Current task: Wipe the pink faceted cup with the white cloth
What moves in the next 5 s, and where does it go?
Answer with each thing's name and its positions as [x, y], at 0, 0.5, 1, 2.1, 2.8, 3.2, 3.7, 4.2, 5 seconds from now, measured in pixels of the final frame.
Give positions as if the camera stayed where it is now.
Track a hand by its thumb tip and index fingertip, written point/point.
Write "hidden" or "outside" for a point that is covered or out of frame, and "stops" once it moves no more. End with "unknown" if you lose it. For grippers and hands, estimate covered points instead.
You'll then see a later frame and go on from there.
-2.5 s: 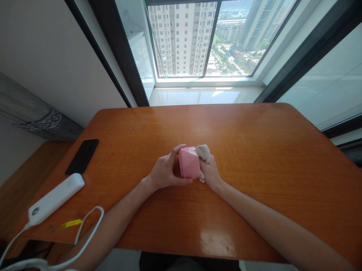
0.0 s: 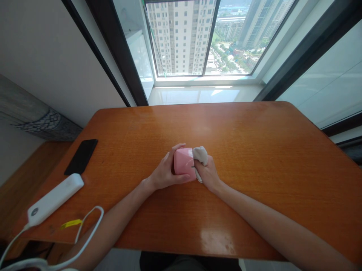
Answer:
left hand: [192, 181]/[184, 146] [191, 182]/[189, 153] [191, 183]/[184, 145] [191, 180]/[188, 149] [192, 183]/[187, 147] [190, 183]/[185, 146] [191, 180]/[188, 147] [192, 187]/[184, 144] [192, 184]/[184, 144]

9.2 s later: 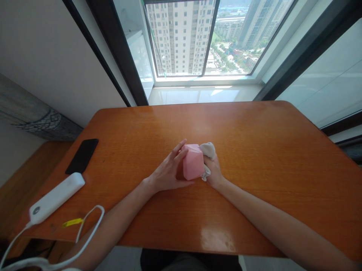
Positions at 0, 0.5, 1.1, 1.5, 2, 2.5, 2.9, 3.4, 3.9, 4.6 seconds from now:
pink faceted cup: [193, 162] [185, 166] [189, 163] [187, 162] [186, 161] [186, 161] [186, 161] [185, 161] [187, 161] [189, 161]
white cloth: [208, 153] [202, 163] [206, 156] [203, 155] [201, 157] [201, 157] [201, 157] [201, 158] [201, 156] [202, 152]
left hand: [192, 185]/[186, 147] [189, 186]/[185, 148] [192, 184]/[185, 146] [192, 181]/[184, 143] [191, 182]/[182, 142] [191, 182]/[182, 142] [191, 182]/[181, 142] [190, 182]/[182, 142] [191, 180]/[183, 143] [192, 180]/[185, 144]
right hand: [195, 154]/[199, 160] [191, 163]/[197, 171] [194, 157]/[196, 162] [194, 162]/[195, 167] [192, 171]/[189, 166] [197, 173]/[196, 171] [197, 176]/[194, 170] [191, 171]/[186, 165] [192, 170]/[190, 166] [195, 148]/[193, 160]

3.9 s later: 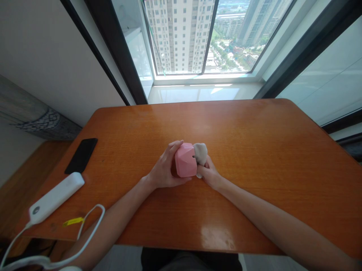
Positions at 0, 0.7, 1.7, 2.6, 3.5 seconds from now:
pink faceted cup: [186, 160] [188, 160] [192, 161] [187, 167] [194, 161]
white cloth: [200, 155] [202, 150] hidden [199, 157] [200, 146]
left hand: [190, 179]/[182, 142] [192, 179]/[184, 143] [194, 179]/[192, 154] [186, 176]/[184, 151] [191, 176]/[199, 165]
right hand: [192, 169]/[189, 165] [194, 147]/[193, 159] unknown

